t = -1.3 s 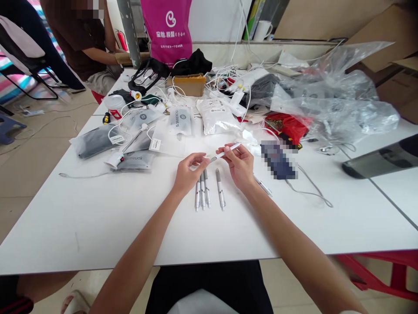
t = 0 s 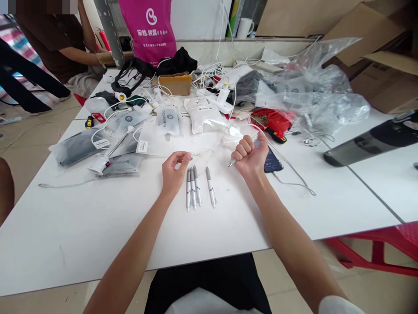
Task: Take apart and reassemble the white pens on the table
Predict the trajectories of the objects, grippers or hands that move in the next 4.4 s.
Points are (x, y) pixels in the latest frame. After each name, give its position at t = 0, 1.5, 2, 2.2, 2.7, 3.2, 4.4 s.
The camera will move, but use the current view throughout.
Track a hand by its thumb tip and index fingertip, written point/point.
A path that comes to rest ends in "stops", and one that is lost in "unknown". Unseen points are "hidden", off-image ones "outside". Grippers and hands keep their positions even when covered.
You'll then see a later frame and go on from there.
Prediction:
white pen with grey grip: (243, 154) (226, 162) (226, 162) (219, 174) (211, 174) hidden (206, 182)
white pen with grey grip: (247, 177) (247, 177) (247, 177) (247, 177) (240, 165) (212, 155) (205, 168)
white pen with grey grip: (210, 187) (210, 187) (210, 187) (210, 187) (202, 176) hidden (202, 184)
right hand: (257, 130)/(253, 148) (218, 181)/(212, 177) (224, 186)/(215, 175) (222, 202)/(212, 188) (248, 171)/(246, 171) (219, 157)/(217, 153) (211, 170)/(211, 169)

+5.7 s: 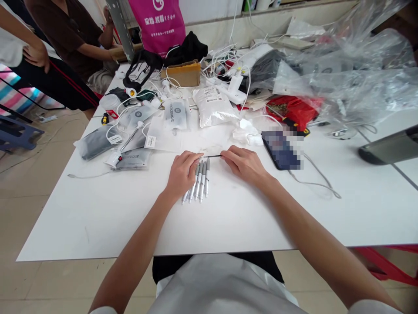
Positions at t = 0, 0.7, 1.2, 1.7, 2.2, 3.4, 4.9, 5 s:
white pen with grey grip: (213, 156) (212, 158) (212, 164) (217, 166) (221, 157) (231, 154) (239, 159) (251, 149)
left hand: (197, 161)/(204, 156) (198, 163)/(204, 157) (206, 168)/(209, 165) (207, 170)/(209, 167) (213, 170)/(216, 166) (218, 175)/(227, 168) (215, 169)/(222, 172) (215, 168)/(222, 173)
right hand: (224, 158)/(221, 157) (226, 159)/(220, 158) (222, 163)/(215, 164) (219, 169)/(215, 163) (224, 159)/(227, 147) (232, 159)/(236, 138) (226, 159)/(226, 160) (239, 148)/(239, 152)

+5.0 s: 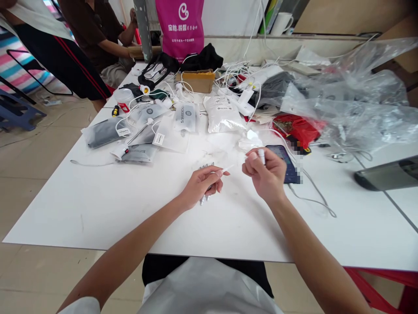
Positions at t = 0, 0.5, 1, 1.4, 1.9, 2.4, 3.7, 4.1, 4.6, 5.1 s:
white pen with grey grip: (261, 158) (248, 166) (237, 171) (236, 169) (245, 164) (244, 167) (238, 172) (241, 166) (239, 171) (239, 172)
right hand: (250, 155)/(248, 159) (234, 166)/(233, 166) (224, 171)/(225, 172) (224, 171)/(225, 173) (233, 163)/(232, 167) (232, 165)/(232, 168) (227, 172)/(228, 174) (231, 168)/(232, 170) (229, 174)/(229, 174) (226, 174)/(226, 173)

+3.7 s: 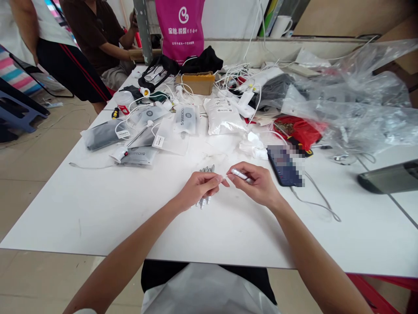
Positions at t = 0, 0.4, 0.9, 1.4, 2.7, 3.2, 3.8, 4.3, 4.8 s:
white pen with grey grip: (239, 175) (242, 169) (239, 174) (239, 175) (231, 171) (225, 172) (219, 179) (224, 173) (224, 176)
left hand: (223, 177)/(228, 188) (222, 173)/(229, 178) (225, 177)/(230, 179) (227, 180)/(230, 182) (228, 178)/(227, 184) (224, 183)/(228, 172) (216, 179)/(218, 180) (215, 169)/(213, 169) (218, 176)/(219, 175)
right hand: (228, 176)/(228, 177) (231, 171)/(233, 173) (230, 177)/(230, 177) (226, 177)/(226, 176) (238, 164)/(228, 170) (229, 168)/(234, 164) (225, 184)/(220, 183) (231, 177)/(228, 175) (230, 180)/(228, 177)

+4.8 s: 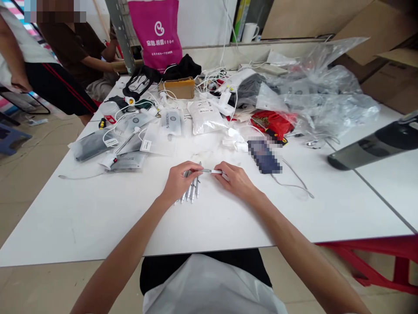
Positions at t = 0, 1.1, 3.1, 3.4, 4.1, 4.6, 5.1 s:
white pen with grey grip: (197, 185) (197, 185) (197, 185) (197, 185) (204, 181) stops
white pen with grey grip: (209, 171) (209, 172) (251, 159) (249, 161) (211, 176) stops
white pen with grey grip: (180, 188) (180, 188) (180, 188) (180, 188) (190, 188) (191, 186) (191, 184)
white pen with grey grip: (186, 186) (186, 186) (186, 186) (186, 186) (194, 184) stops
white pen with grey grip: (190, 183) (190, 183) (190, 183) (190, 183) (197, 181) stops
white pen with grey grip: (194, 185) (194, 185) (194, 185) (194, 185) (201, 182) stops
right hand: (215, 174)/(214, 171) (213, 175)/(211, 174) (276, 142)/(265, 159) (274, 141)/(264, 160) (213, 192)/(200, 180) (205, 198)/(199, 177) (210, 188)/(207, 169)

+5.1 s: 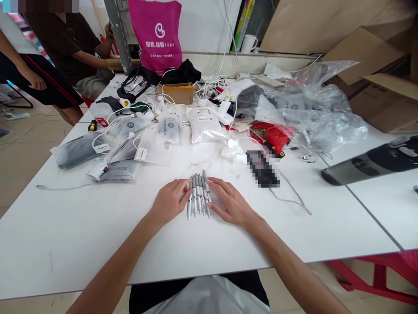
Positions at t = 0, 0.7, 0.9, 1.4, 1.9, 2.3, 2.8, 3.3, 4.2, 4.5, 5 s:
white pen with grey grip: (189, 199) (189, 198) (189, 198) (189, 198) (189, 198) (183, 190) (176, 181) (207, 167) (199, 184) (198, 185) (198, 180)
left hand: (190, 190)/(192, 184) (173, 179)/(179, 176) (178, 182)/(183, 179) (185, 185)/(188, 183) (192, 191)/(189, 185) (182, 194)/(184, 187) (172, 179)/(172, 176) (183, 182)/(182, 174) (186, 181)/(188, 179) (184, 180)/(185, 180) (185, 180)/(182, 178)
right hand: (209, 203)/(207, 183) (282, 164)/(286, 162) (268, 163)/(279, 163) (247, 162)/(263, 159) (248, 163)/(264, 160) (263, 153)/(273, 152) (282, 145)/(281, 144) (214, 175)/(212, 174) (202, 186)/(207, 193) (201, 188)/(207, 194) (205, 184)/(209, 189)

